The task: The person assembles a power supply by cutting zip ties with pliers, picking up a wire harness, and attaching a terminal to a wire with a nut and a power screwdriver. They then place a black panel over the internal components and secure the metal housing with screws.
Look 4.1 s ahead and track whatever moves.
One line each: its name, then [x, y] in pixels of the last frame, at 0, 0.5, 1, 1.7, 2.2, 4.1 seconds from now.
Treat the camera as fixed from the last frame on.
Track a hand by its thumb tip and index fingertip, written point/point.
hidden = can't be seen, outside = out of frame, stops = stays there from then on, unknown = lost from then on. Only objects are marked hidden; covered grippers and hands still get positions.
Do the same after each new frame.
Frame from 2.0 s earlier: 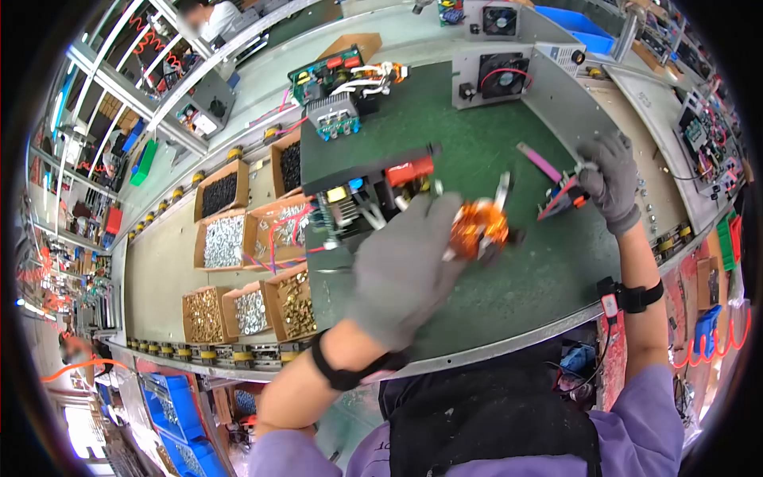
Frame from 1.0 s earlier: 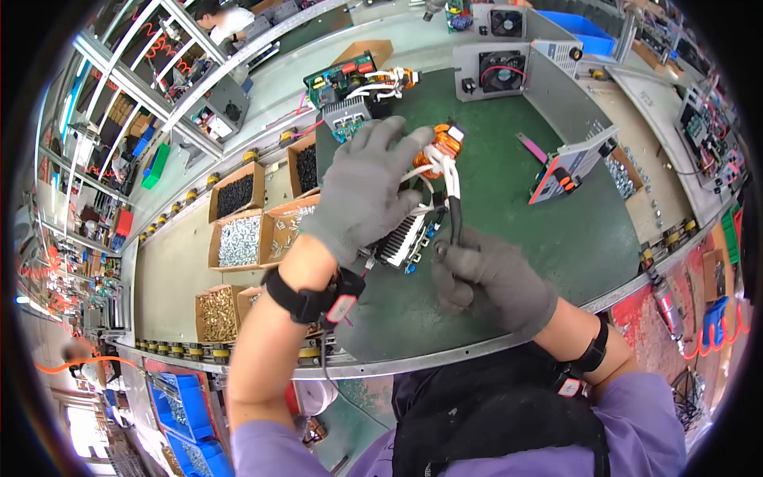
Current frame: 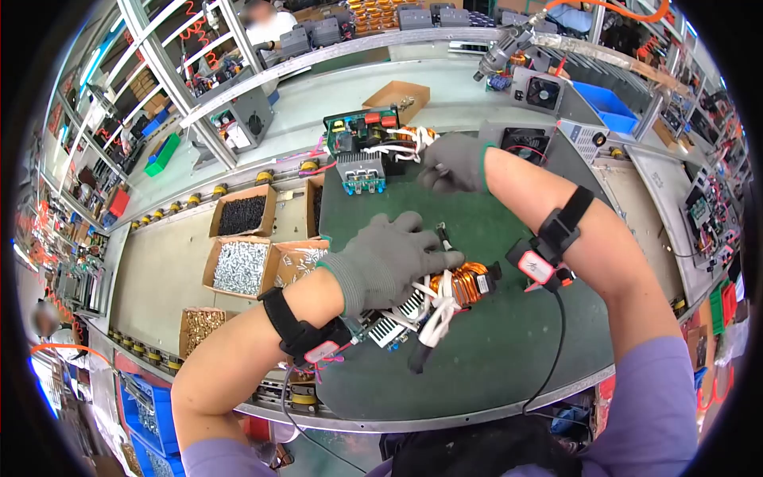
circuit board with copper coil and black sheet: [408, 304] [378, 327] [416, 320] stops
circuit board with copper coil and heat sink: [367, 145] [439, 223] [445, 200] [419, 217] stops
left hand: [407, 285]/[459, 260] [371, 306]/[423, 285] [462, 259]/[520, 261] [455, 282]/[512, 248] [531, 440]/[562, 418] [652, 427]/[665, 401]
right hand: [418, 161]/[417, 167] [533, 307]/[504, 323] [491, 321]/[483, 328] [672, 391]/[684, 373] unknown

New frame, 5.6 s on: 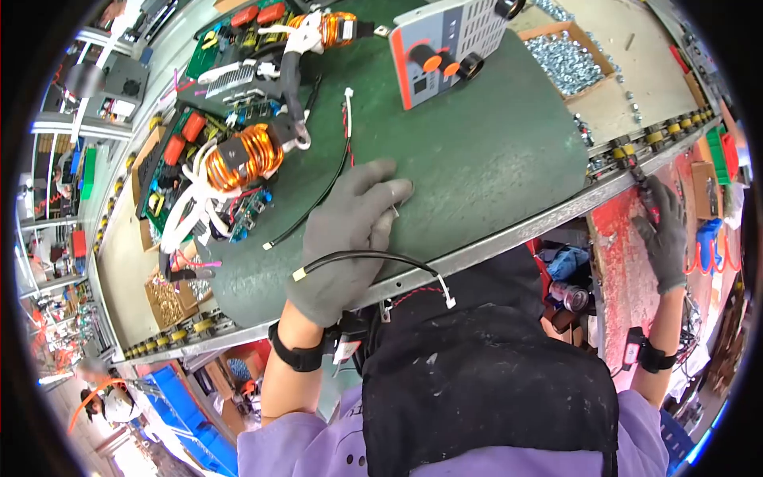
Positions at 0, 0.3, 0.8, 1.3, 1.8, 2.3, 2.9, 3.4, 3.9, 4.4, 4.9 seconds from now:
red pneumatic screwdriver: [647, 200] [652, 197] [686, 181] [596, 209] [629, 209] [636, 196] [380, 291] [380, 241] [392, 230] [456, 282] [559, 269]
wire harness with metal terminal plate: [387, 286] [391, 312] [394, 331] [396, 288] [399, 233] [402, 167] [496, 171] stops
wire harness with metal terminal plate: [347, 149] [363, 221] stops
brass bolt with washer: hidden hidden hidden hidden hidden hidden hidden hidden [273, 249] [344, 248] [432, 207]
left hand: [382, 213]/[399, 187] [375, 338]/[374, 320] [378, 346]/[386, 324] [477, 292]/[500, 270] [487, 284]/[489, 279] [333, 261]/[321, 226] [212, 275]/[213, 265] [245, 257]/[237, 238] [272, 254]/[264, 238] [359, 256]/[347, 234] [437, 194]/[448, 195]
right hand: [640, 213]/[657, 180] [649, 211]/[659, 194] [677, 201]/[672, 193] [603, 238]/[588, 185] [631, 241]/[615, 203] [639, 218]/[618, 196] [438, 308]/[443, 253] [440, 254]/[425, 204] [441, 250]/[435, 196] [477, 313]/[478, 248] [534, 314]/[538, 248]

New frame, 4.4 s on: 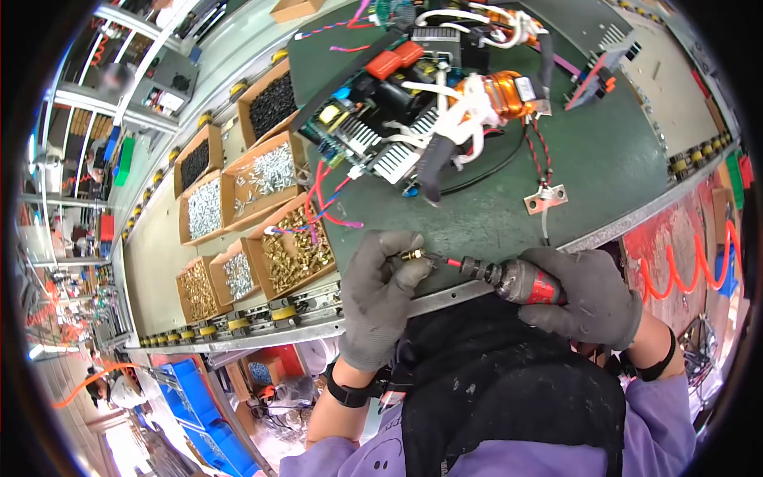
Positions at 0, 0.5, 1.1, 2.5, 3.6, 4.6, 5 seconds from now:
red pneumatic screwdriver: [525, 283] [580, 283] [662, 230] [616, 256] [536, 320] [569, 306] [581, 299]
wire harness with metal terminal plate: [546, 199] [546, 199] [556, 196] [435, 273] [434, 198] [433, 230] [439, 237]
brass bolt with washer: [414, 254] [497, 222] [623, 133] [541, 136] [451, 232] [494, 210] [510, 192]
left hand: [428, 262]/[417, 242] [506, 210]/[509, 213] [553, 209]/[541, 189] [444, 294]/[431, 245] [376, 204]/[402, 185] [423, 209]/[449, 187] [429, 224]/[433, 215]
right hand: [529, 320]/[531, 262] [576, 322]/[580, 265] [666, 264]/[650, 220] [621, 305]/[602, 232] [539, 366]/[531, 307] [579, 357]/[562, 292] [590, 348]/[568, 286]

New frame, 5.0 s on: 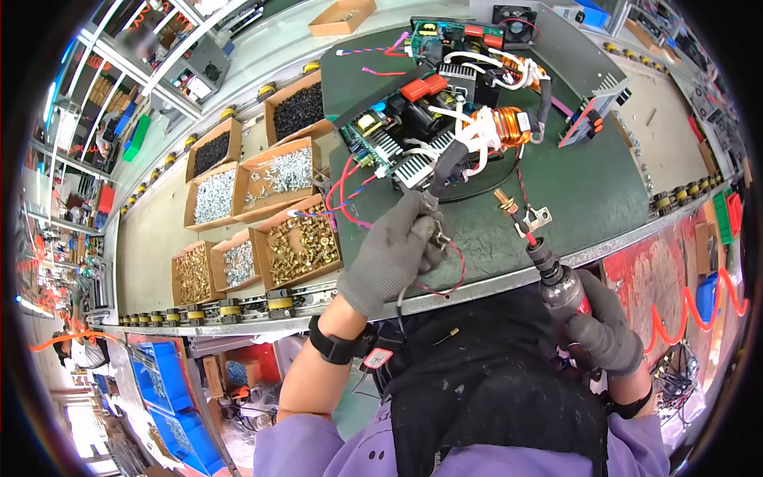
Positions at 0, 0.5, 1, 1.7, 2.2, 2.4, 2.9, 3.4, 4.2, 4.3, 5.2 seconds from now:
circuit board with copper coil and black sheet: [415, 129] [415, 129] [415, 129] [415, 129] [452, 138] [470, 152] [475, 167] stops
red pneumatic screwdriver: [563, 292] [583, 266] [598, 241] [592, 281] [593, 321] [594, 345] [558, 357] [549, 356] [560, 361] [555, 362] [554, 346]
wire harness with metal terminal plate: [441, 241] [541, 319] [557, 307] [473, 192] [574, 235] [562, 266] [562, 268] [555, 266] [563, 276] [563, 273] [545, 273]
brass bolt with washer: [505, 202] [593, 127] [618, 121] [550, 161] [553, 235] [566, 261] [541, 280] [533, 282] [549, 289] [545, 287] [530, 279]
left hand: [436, 225]/[440, 219] [548, 286]/[539, 278] [534, 306]/[554, 269] [434, 200]/[449, 211] [561, 225]/[560, 235] [552, 252]/[548, 264] [551, 252]/[553, 260] [542, 247]/[550, 252] [553, 263]/[563, 255] [548, 259]/[562, 255] [520, 287]/[533, 257]
right hand: [572, 326]/[551, 287] [552, 309]/[561, 244] [581, 268]/[578, 231] [588, 326]/[570, 271] [596, 366]/[577, 322] [588, 394]/[580, 340] [544, 391]/[551, 348] [535, 388]/[540, 352] [561, 386]/[536, 368] [550, 384]/[536, 362] [535, 378]/[554, 339]

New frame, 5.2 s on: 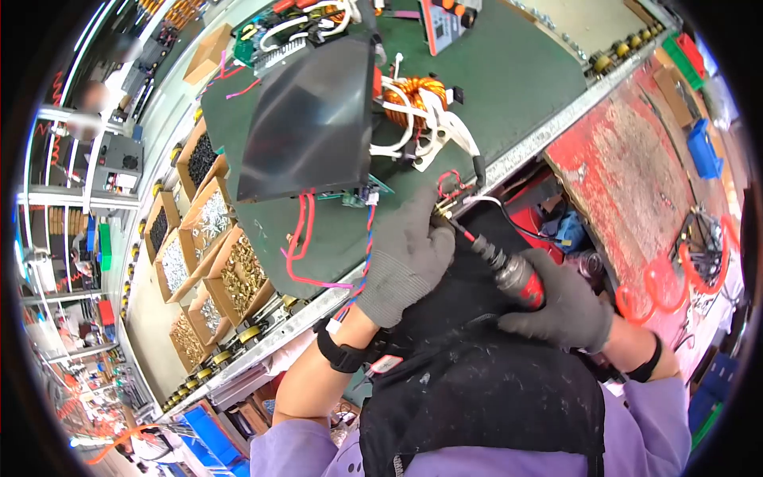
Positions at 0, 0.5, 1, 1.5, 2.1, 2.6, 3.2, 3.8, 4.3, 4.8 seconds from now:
wire harness with metal terminal plate: [451, 200] [451, 197] [443, 201] [438, 201] [438, 203] [420, 217] [422, 209] stops
brass bolt with washer: [445, 213] [445, 218] [445, 215] [442, 218] [438, 214] [437, 217] [463, 207] [444, 220] [440, 227] [434, 225]
small metal nut: hidden hidden hidden hidden hidden hidden hidden hidden [392, 217] [411, 212]
left hand: [435, 228]/[439, 186] [433, 229]/[439, 174] [439, 230]/[440, 193] [424, 226]/[424, 190] [429, 237]/[438, 202] [412, 247]/[406, 211] [206, 303]/[204, 300] [193, 301]/[194, 302] [391, 228]/[383, 218] [409, 227]/[402, 206]
right hand: [504, 328]/[518, 269] [500, 334]/[501, 277] [491, 324]/[503, 260] [496, 325]/[509, 259] [490, 332]/[509, 261] [488, 324]/[504, 256] [507, 312]/[512, 249] [495, 323]/[508, 253] [494, 321]/[507, 252] [496, 317]/[509, 250]

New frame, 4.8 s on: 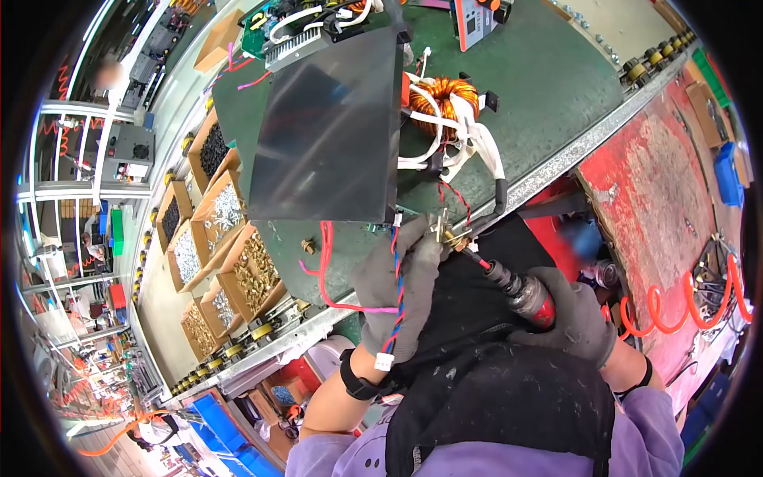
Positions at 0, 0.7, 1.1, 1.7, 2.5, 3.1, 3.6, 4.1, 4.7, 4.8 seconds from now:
red pneumatic screwdriver: [531, 301] [544, 307] [537, 308] [534, 327] [539, 325] [538, 330] [541, 337] [556, 325] [541, 331] [542, 330]
wire harness with metal terminal plate: [446, 231] [457, 221] [455, 224] [479, 230] [498, 231] [500, 236] [508, 234] [510, 234] [518, 242] [520, 243]
brass bolt with washer: [457, 242] [455, 235] [454, 236] [474, 240] [483, 240] [480, 251] hidden hidden [493, 260] [494, 262]
small metal nut: [434, 229] [441, 226] [449, 228] [463, 232] [476, 233] hidden hidden hidden hidden hidden
left hand: [431, 245]/[425, 221] [430, 228]/[434, 205] [426, 221]/[438, 210] [445, 248]/[457, 217] [469, 239]/[473, 222] [497, 200]/[489, 211] [499, 217]/[483, 213] [502, 224]/[484, 209] [504, 212]/[488, 225] [507, 212]/[490, 226]
right hand: [511, 338]/[532, 272] [531, 351]/[533, 286] [525, 350]/[529, 286] [519, 364]/[526, 317] [524, 370]/[535, 320] [528, 377]/[539, 315] [531, 381]/[542, 319] [543, 372]/[558, 304] [533, 373]/[550, 313] [535, 372]/[550, 314]

